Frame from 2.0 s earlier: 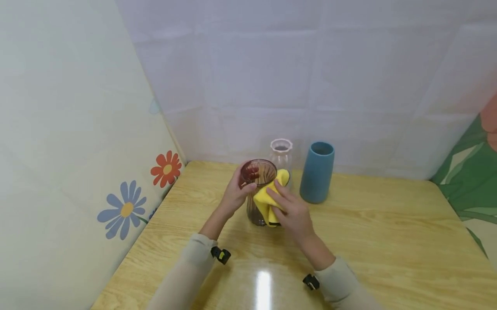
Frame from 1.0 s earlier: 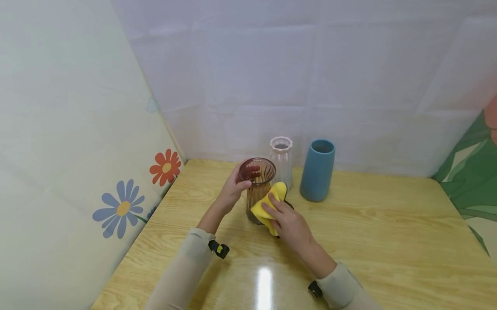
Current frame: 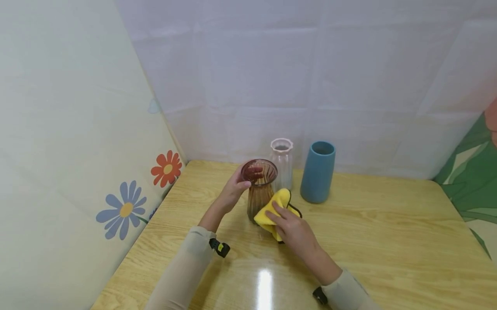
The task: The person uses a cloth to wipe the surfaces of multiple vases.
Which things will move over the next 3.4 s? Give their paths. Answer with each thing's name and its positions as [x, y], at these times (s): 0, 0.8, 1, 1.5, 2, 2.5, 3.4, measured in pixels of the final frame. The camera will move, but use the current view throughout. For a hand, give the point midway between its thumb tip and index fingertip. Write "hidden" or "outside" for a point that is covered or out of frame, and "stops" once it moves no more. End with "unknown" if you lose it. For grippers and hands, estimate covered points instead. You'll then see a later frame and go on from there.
yellow cloth: [271, 214] [277, 212] [280, 208] [273, 197] [268, 203] [268, 206] [271, 219]
right hand: [262, 218] [272, 212] [277, 205] [272, 194] [262, 198] [260, 204] [265, 218]

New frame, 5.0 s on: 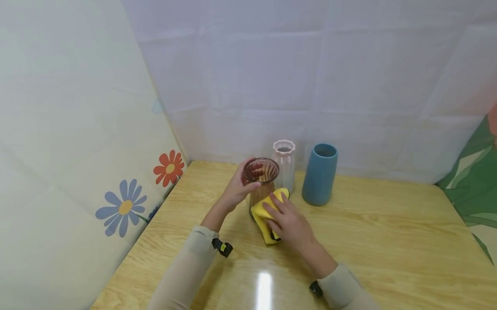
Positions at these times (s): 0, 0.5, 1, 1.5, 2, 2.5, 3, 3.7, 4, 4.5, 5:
yellow cloth: [267, 214] [267, 220] [269, 199] [266, 196] [264, 202] [264, 205] [263, 212] [276, 212] [270, 197] [264, 196] [263, 202]
right hand: [257, 212] [261, 219] [264, 205] [260, 199] [258, 205] [256, 212] [257, 216] [271, 213] [267, 201] [259, 199] [255, 205]

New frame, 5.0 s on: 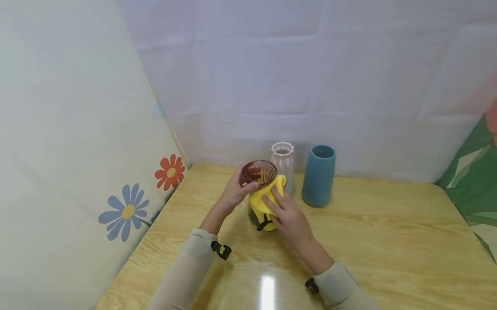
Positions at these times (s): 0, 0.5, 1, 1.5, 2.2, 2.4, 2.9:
purple ribbed glass vase: [259, 190] [259, 191] [259, 191] [259, 191] [257, 187] [256, 184] [254, 177]
yellow cloth: [266, 201] [265, 206] [267, 212] [271, 215] [288, 199] [294, 195] [303, 190]
left hand: [248, 171] [249, 173] [249, 173] [249, 173] [247, 168] [246, 166] [243, 159]
right hand: [259, 205] [260, 209] [262, 215] [270, 218] [284, 205] [292, 201] [302, 194]

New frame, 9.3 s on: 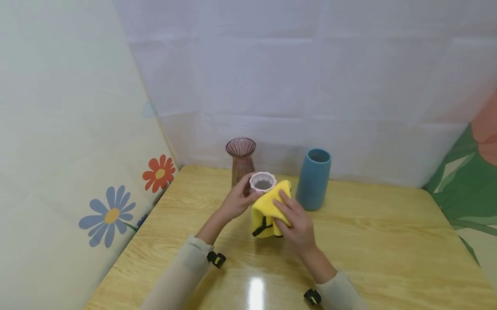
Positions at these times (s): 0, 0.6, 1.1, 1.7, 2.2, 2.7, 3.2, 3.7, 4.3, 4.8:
white ribbed vase: [262, 192] [261, 193] [260, 192] [261, 195] [261, 203] [260, 203] [259, 199] [258, 193] [258, 195] [260, 197]
yellow cloth: [270, 208] [265, 212] [264, 213] [265, 213] [266, 226] [270, 232] [273, 208] [266, 207] [266, 207] [267, 211]
right hand: [265, 209] [262, 217] [256, 223] [257, 221] [261, 231] [265, 237] [266, 220] [251, 220] [251, 218] [253, 222]

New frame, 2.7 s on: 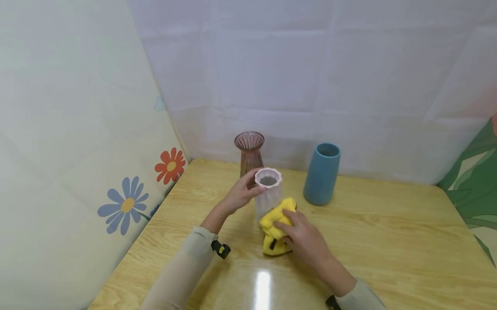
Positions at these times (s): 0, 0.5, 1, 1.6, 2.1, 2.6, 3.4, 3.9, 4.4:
white ribbed vase: [268, 197] [266, 193] [266, 187] [266, 188] [268, 191] [270, 195] [268, 192] [264, 191] [264, 187]
yellow cloth: [276, 226] [280, 202] [273, 200] [273, 200] [274, 205] [275, 212] [286, 197] [285, 195] [276, 196]
right hand: [272, 230] [273, 214] [258, 213] [258, 211] [261, 215] [266, 220] [274, 210] [273, 203] [265, 200]

